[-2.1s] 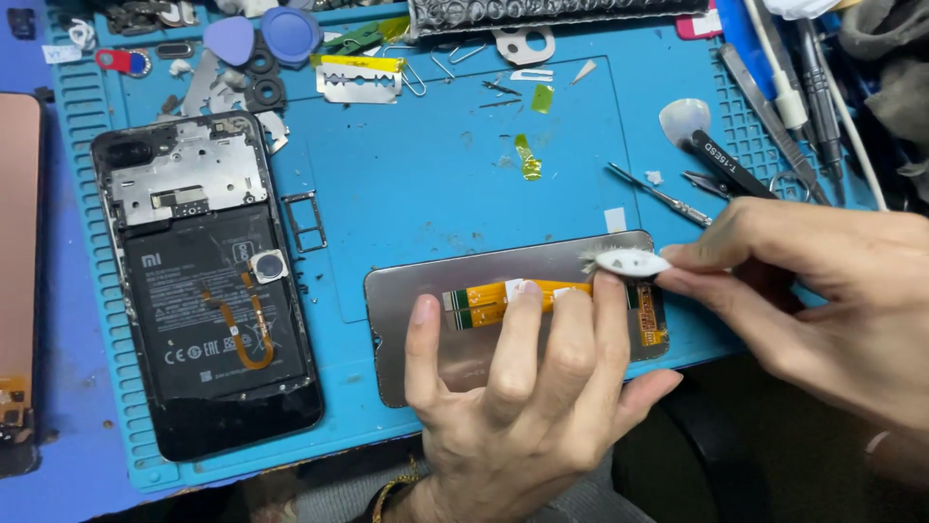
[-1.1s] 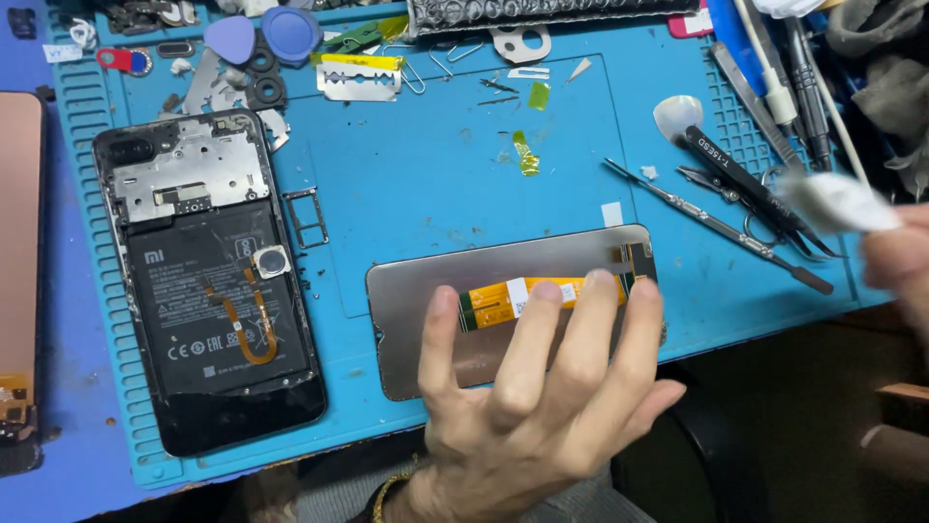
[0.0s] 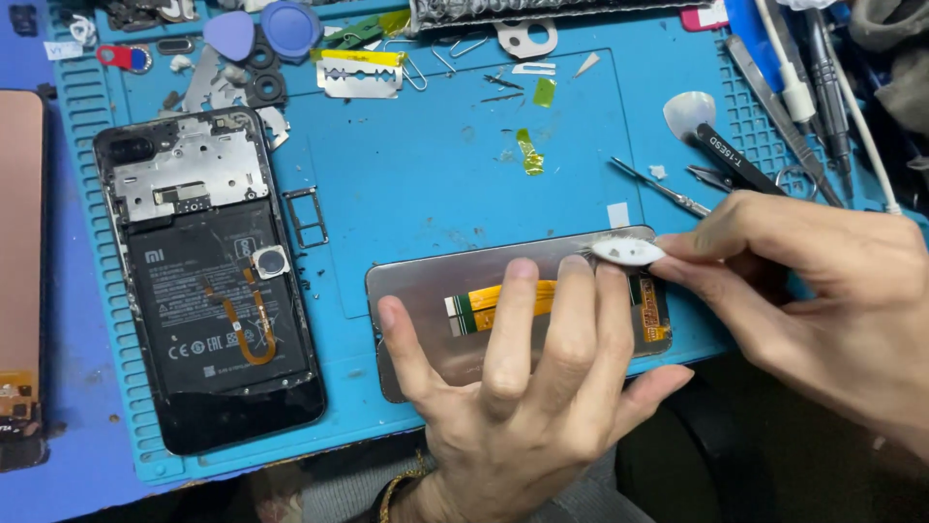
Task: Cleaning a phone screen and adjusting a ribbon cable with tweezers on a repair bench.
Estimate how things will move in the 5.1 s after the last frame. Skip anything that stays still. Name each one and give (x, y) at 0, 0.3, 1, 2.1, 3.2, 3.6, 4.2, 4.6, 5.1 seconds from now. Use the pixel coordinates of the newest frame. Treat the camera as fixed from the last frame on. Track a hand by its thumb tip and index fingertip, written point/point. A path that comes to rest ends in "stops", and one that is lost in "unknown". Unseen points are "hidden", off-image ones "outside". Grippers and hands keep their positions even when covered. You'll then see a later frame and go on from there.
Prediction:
small white cut-off toothbrush: (634, 251) (636, 252) (695, 180) (659, 208) (713, 208) (776, 215) (762, 229) (705, 261) (656, 259)
orange ribbon cable of the phone screen: (534, 299) (534, 299) (534, 299) (607, 286) (643, 275) (632, 288) (632, 293) (628, 296) (630, 307)
left hand: (696, 368)/(606, 267) (697, 378)/(614, 275) (663, 378)/(652, 350) (736, 424)/(631, 292) (661, 298)/(687, 263) (648, 296)/(677, 243) (653, 276)/(661, 257) (646, 272)/(660, 265) (640, 283)/(646, 274)
right hand: (672, 259)/(692, 266) (674, 260)/(695, 263) (737, 255)/(674, 236) (637, 302)/(624, 267) (679, 294)/(696, 249) (870, 340)/(731, 265) (750, 270)/(775, 245) (749, 267)/(747, 245) (704, 262)/(697, 251)

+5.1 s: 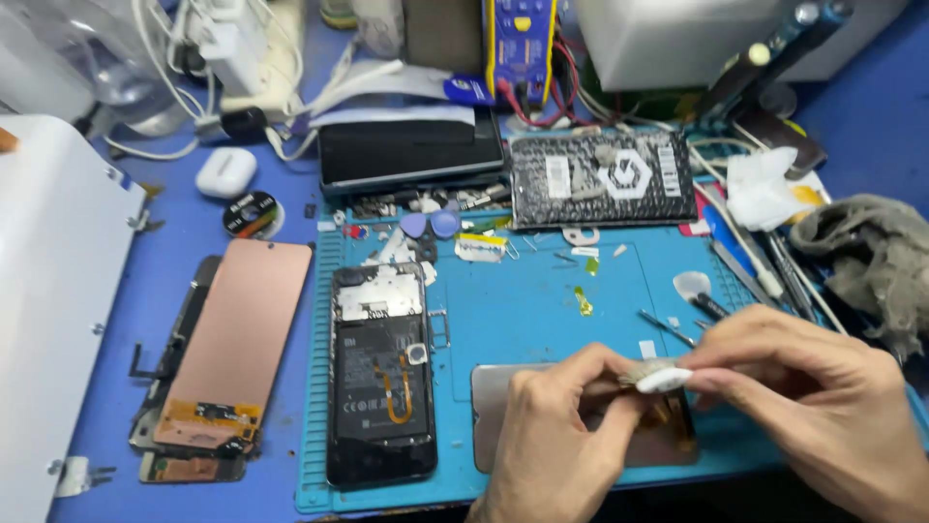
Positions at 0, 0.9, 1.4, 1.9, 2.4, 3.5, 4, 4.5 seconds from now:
small white cut-off toothbrush: (663, 379) (691, 363) (724, 373) (666, 384) (650, 400) (644, 398) (654, 399) (720, 357)
left hand: (650, 390)/(653, 383) (656, 395)/(663, 380) (665, 393)/(663, 379) (654, 398)/(661, 364) (625, 396)/(666, 374) (638, 393)/(667, 368) (645, 391)/(668, 366) (647, 385)/(663, 365)
right hand: (694, 383)/(689, 375) (728, 367)/(721, 359) (745, 385)/(749, 378) (693, 383)/(694, 371) (682, 392)/(682, 379) (680, 387)/(683, 373) (681, 385)/(687, 370) (739, 363)/(746, 356)

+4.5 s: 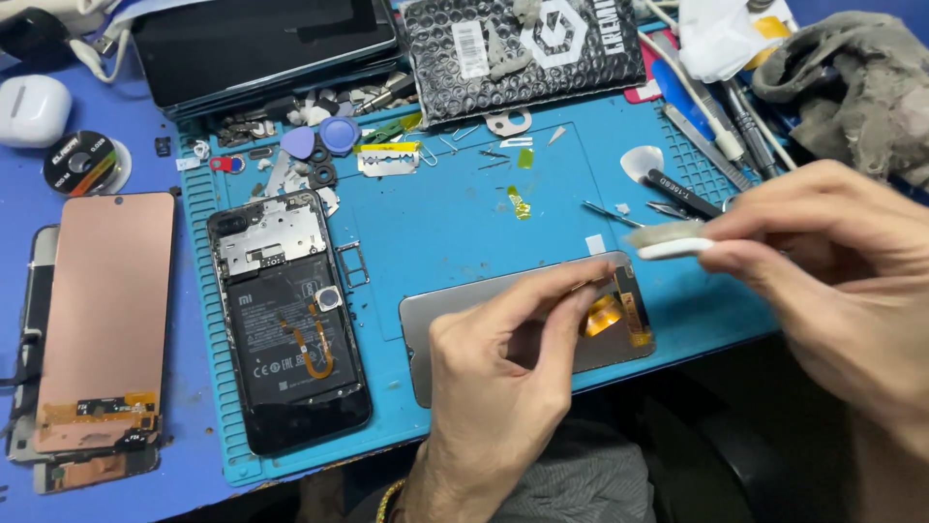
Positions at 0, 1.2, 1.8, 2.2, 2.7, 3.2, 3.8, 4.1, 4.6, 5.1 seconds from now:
small white cut-off toothbrush: (674, 244) (695, 214) (803, 176) (761, 203) (759, 193) stops
white cleaning tissue: (721, 29) (721, 29) (721, 29) (721, 29) (721, 29) (716, 23) (634, 322) (637, 308) (694, 396) (679, 475)
orange ribbon cable of the phone screen: (602, 312) (609, 317) (551, 322) stops
left hand: (587, 291)/(604, 266) (586, 303)/(605, 283) (511, 310)/(517, 283) (615, 347)/(638, 352) (589, 375)/(615, 366) (556, 390)/(576, 358) (594, 320)/(583, 298) (581, 298)/(582, 296) (577, 376)/(596, 351) (647, 466)/(632, 456)
right hand: (695, 248)/(703, 238) (723, 231)/(736, 226) (806, 198)/(805, 182) (805, 219)/(805, 209) (869, 151)/(861, 139) (768, 33)/(745, 47) (654, 380)/(628, 338) (648, 372)/(621, 334) (777, 416)/(705, 380) (685, 505)/(662, 450)

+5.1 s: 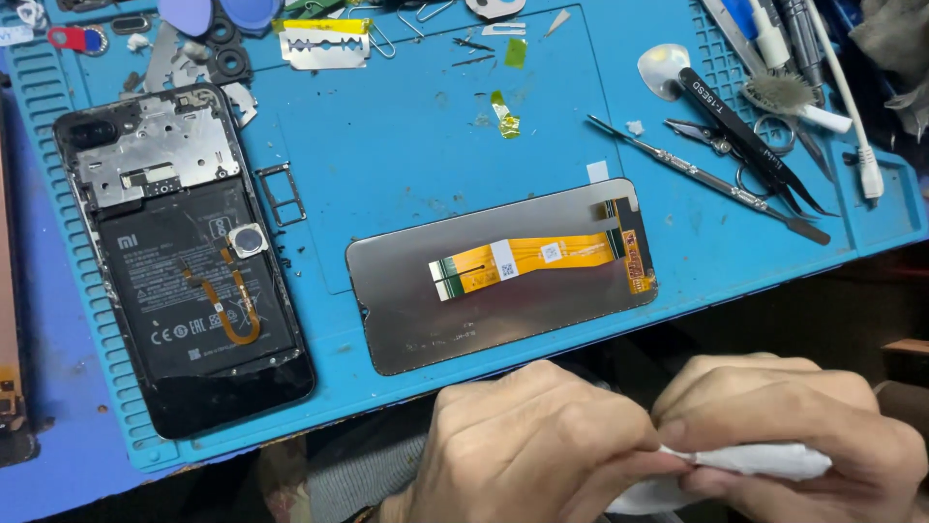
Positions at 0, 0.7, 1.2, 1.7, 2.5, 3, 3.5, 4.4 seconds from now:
white cleaning tissue: (718, 468) (802, 433) (650, 281) (618, 259) (728, 312) (642, 298) (553, 283) (606, 267)
orange ribbon cable of the phone screen: (527, 257) (527, 257) (527, 257) (527, 257) (519, 248) (707, 196) (708, 212) (708, 212)
left hand: (673, 453)/(648, 435) (653, 448)/(672, 434) (570, 364)/(562, 352) (564, 351)/(542, 342) (573, 386)/(588, 337) (714, 351)/(716, 306) (676, 316)/(697, 268) (541, 408)/(566, 362)
right hand: (701, 481)/(672, 415) (856, 441)/(777, 387) (657, 351)/(625, 299) (563, 288)/(585, 273) (733, 345)/(719, 296) unknown

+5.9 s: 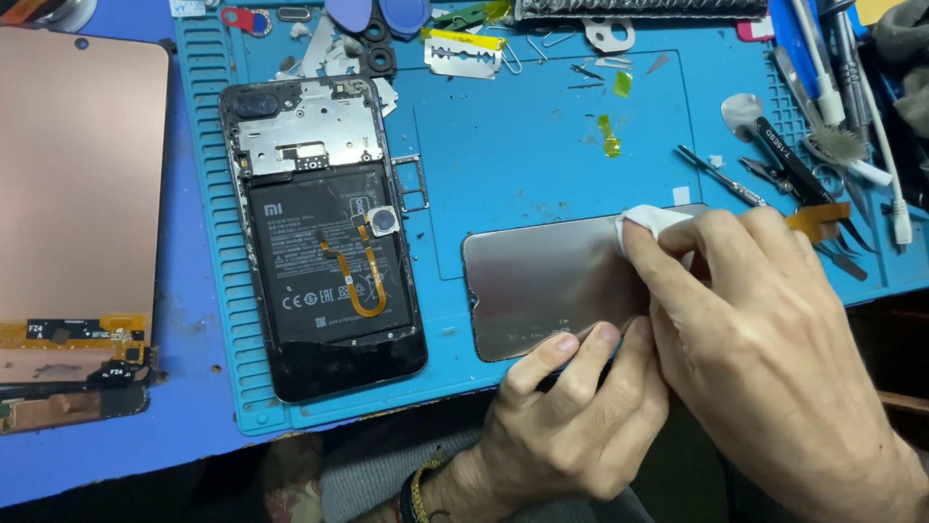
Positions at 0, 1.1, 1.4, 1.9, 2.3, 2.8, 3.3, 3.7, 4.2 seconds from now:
white cleaning tissue: (650, 225) (656, 245) (698, 251) (659, 270) (703, 288) (704, 300) (595, 274) (505, 305) (607, 234)
left hand: (651, 386)/(658, 357) (666, 378)/(674, 348) (658, 403)/(665, 390) (656, 399)/(659, 406) (635, 399)/(652, 414) (536, 422)/(552, 388) unknown
right hand: (664, 275)/(638, 218) (667, 296)/(635, 246) (680, 316)/(653, 264) (668, 328)/(632, 274) (707, 337)/(659, 296) (699, 353)/(670, 298) (581, 335)/(567, 281) (583, 315)/(565, 271) (593, 296)/(565, 247)

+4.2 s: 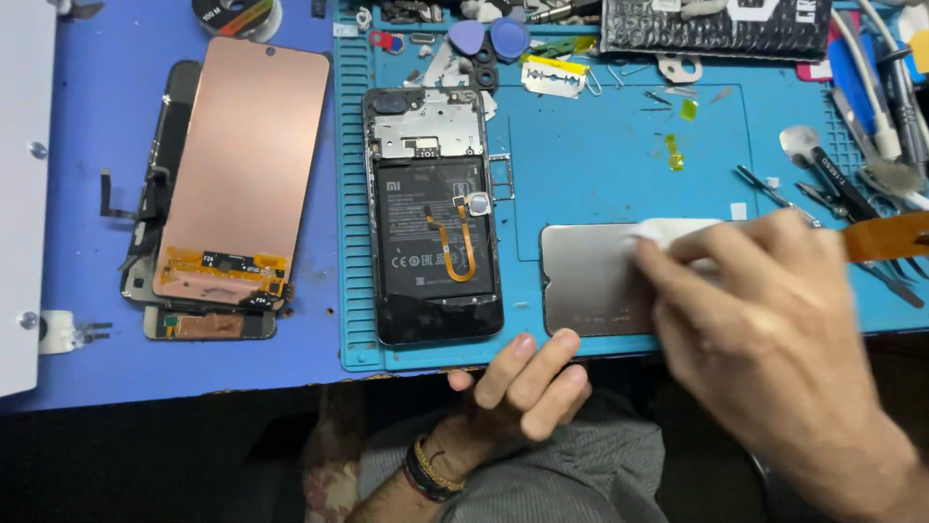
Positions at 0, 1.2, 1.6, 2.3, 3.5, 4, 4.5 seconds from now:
white cleaning tissue: (671, 234) (588, 246) (680, 213) (745, 233) (833, 417) outside outside
left hand: (572, 378)/(573, 380) (559, 364)/(573, 377) (579, 380)/(571, 382) (572, 400)/(559, 388) (576, 406)/(539, 417) (858, 309)/(846, 248) (797, 330)/(738, 226)
right hand: (653, 289)/(632, 242) (601, 306)/(566, 254) (678, 265)/(652, 221) (696, 308)/(681, 248) (790, 481)/(824, 484) outside (873, 236)/(864, 204)

